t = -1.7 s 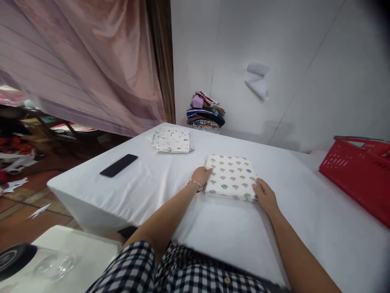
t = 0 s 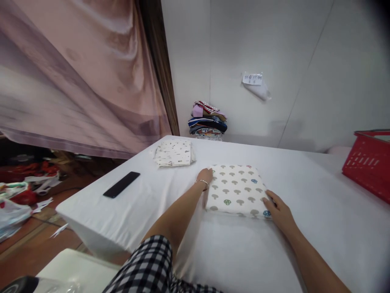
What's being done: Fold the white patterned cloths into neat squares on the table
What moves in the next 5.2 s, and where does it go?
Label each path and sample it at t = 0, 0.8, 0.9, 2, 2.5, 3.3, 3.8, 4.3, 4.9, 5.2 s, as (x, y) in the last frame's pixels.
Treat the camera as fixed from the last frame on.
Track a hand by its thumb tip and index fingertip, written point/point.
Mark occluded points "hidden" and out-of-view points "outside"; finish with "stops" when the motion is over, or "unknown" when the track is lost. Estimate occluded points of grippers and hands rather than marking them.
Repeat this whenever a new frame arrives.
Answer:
stack of folded white patterned cloths: (236, 190) (236, 188) (235, 188) (236, 191) (237, 187) (238, 144) (234, 177) stops
left hand: (211, 169)/(210, 173) (222, 172)/(217, 165) (222, 172)/(217, 165) (215, 168)/(212, 163) (213, 168)/(222, 163) (210, 155)/(217, 151) (207, 192)/(218, 184) (223, 189)/(225, 186) (224, 184)/(227, 183) (229, 191)/(233, 193)
right hand: (265, 199)/(265, 192) (251, 182)/(251, 173) (244, 177)/(244, 167) unknown

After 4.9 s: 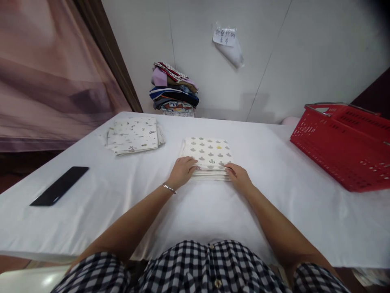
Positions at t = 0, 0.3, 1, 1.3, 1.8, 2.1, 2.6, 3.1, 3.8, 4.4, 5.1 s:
left hand: (196, 166)/(198, 165) (200, 173)/(204, 173) (209, 173)/(211, 173) (209, 175)/(210, 174) (205, 171)/(207, 171) (205, 172)/(207, 173) (206, 170)/(208, 170) (210, 175)/(212, 176) (211, 176)/(214, 178) (210, 175)/(213, 175) (189, 172)/(191, 173)

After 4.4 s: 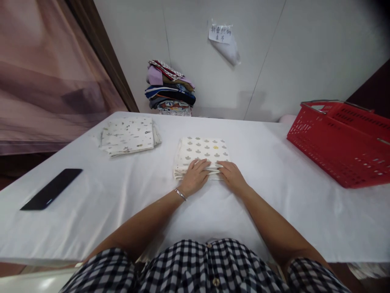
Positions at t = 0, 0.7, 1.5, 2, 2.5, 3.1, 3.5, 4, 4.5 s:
left hand: (207, 175)/(209, 175) (186, 172)/(187, 173) (181, 177)/(185, 176) (211, 177)/(212, 173) (225, 173)/(225, 173) (227, 171)/(229, 171) (224, 173)/(228, 176) stops
right hand: (220, 173)/(216, 171) (222, 173)/(218, 172) (221, 175)/(217, 174) (225, 177)/(217, 172) (232, 176)/(228, 163) (234, 173)/(228, 162) (234, 174)/(226, 164) (233, 176)/(232, 168) (230, 177)/(229, 178)

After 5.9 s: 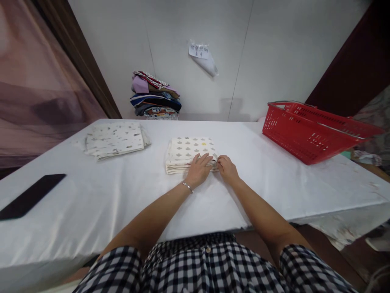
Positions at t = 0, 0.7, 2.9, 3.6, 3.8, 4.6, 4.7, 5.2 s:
left hand: (210, 167)/(210, 170) (213, 162)/(215, 163) (210, 167)/(212, 170) (209, 168)/(213, 171) (211, 168)/(214, 170) (208, 177)/(211, 175) (210, 178)/(212, 172) (217, 184)/(221, 175)
right hand: (218, 163)/(216, 164) (219, 162)/(217, 162) (207, 140)/(210, 140) (207, 140)/(210, 141) (212, 139)/(213, 140) (218, 173)/(217, 162) stops

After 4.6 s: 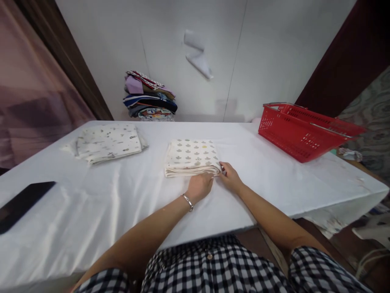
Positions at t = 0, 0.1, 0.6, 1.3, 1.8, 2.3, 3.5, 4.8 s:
left hand: (211, 178)/(213, 176) (212, 180)/(214, 174) (220, 184)/(223, 176) (189, 173)/(193, 163) (173, 172)/(178, 167) (184, 175)/(188, 165) (180, 173)/(187, 169) (187, 161)/(183, 155)
right hand: (220, 174)/(218, 163) (222, 174)/(219, 163) (219, 174)/(218, 163) (215, 174)/(216, 163) (219, 173)/(214, 163) (211, 171)/(204, 163) (197, 180)/(192, 168) (199, 156)/(202, 151)

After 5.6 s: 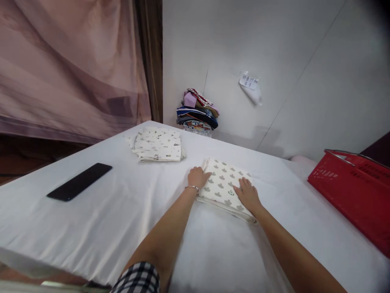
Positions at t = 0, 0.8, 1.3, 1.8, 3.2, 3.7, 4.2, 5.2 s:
right hand: (236, 187)/(238, 180) (221, 175)/(223, 167) (216, 168)/(213, 163) (212, 165)/(204, 165) (210, 163)/(207, 164) (210, 163)/(208, 156) (207, 169)/(207, 162) (213, 198)/(213, 184)

